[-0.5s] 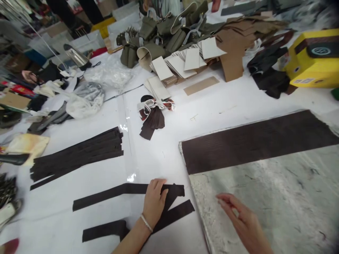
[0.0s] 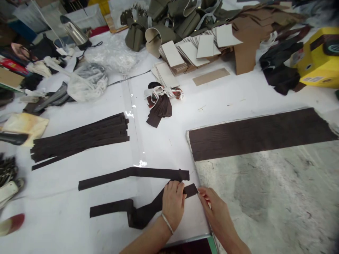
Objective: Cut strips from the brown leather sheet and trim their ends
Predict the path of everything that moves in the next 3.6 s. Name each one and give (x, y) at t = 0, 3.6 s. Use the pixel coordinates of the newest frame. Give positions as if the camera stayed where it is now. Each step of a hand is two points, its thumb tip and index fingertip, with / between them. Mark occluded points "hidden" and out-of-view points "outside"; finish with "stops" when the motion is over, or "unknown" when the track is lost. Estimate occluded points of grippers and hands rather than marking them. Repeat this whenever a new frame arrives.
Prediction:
brown leather strip: (154, 209) (262, 155)
right hand: (201, 193)/(198, 191) outside

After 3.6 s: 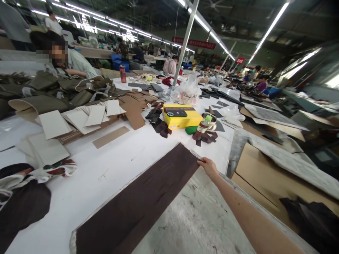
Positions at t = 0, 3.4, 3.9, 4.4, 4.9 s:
right hand: (198, 161)/(200, 163) (155, 231)/(155, 222) outside outside outside

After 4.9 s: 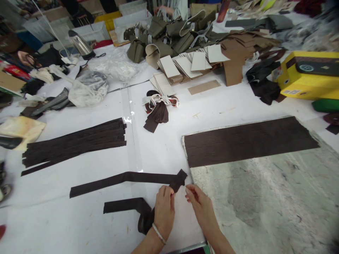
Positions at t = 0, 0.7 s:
left hand: (171, 195)/(175, 198) (180, 200)/(176, 189)
right hand: (186, 190)/(184, 191) (183, 181)/(178, 179)

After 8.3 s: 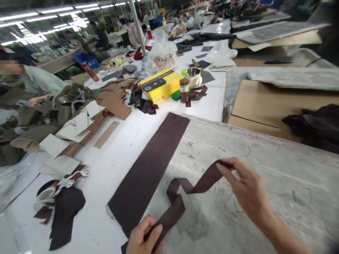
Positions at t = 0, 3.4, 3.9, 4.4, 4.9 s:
brown leather strip: (180, 188) (163, 167) (169, 168) (161, 169) (156, 169)
left hand: (170, 219)/(167, 232) (146, 175)/(145, 171) unknown
right hand: (218, 166)/(217, 164) (183, 121)/(185, 122) (180, 121)/(180, 120) (173, 149)/(168, 145) (158, 184)/(148, 179)

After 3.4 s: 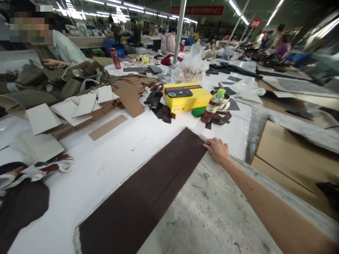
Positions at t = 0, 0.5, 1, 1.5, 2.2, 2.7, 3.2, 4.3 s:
brown leather strip: (172, 195) (175, 196) (169, 198) (167, 200) hidden hidden hidden hidden
right hand: (209, 143)/(210, 144) (209, 143)/(207, 140) (194, 177)/(188, 168) (164, 224)/(153, 210) outside outside outside outside

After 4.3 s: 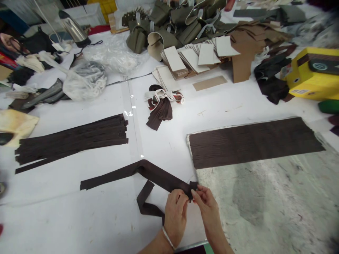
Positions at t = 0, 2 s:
brown leather strip: (155, 210) (229, 212)
left hand: (185, 202)/(190, 202) (169, 211)/(172, 213)
right hand: (194, 191)/(197, 187) (295, 208)/(298, 208)

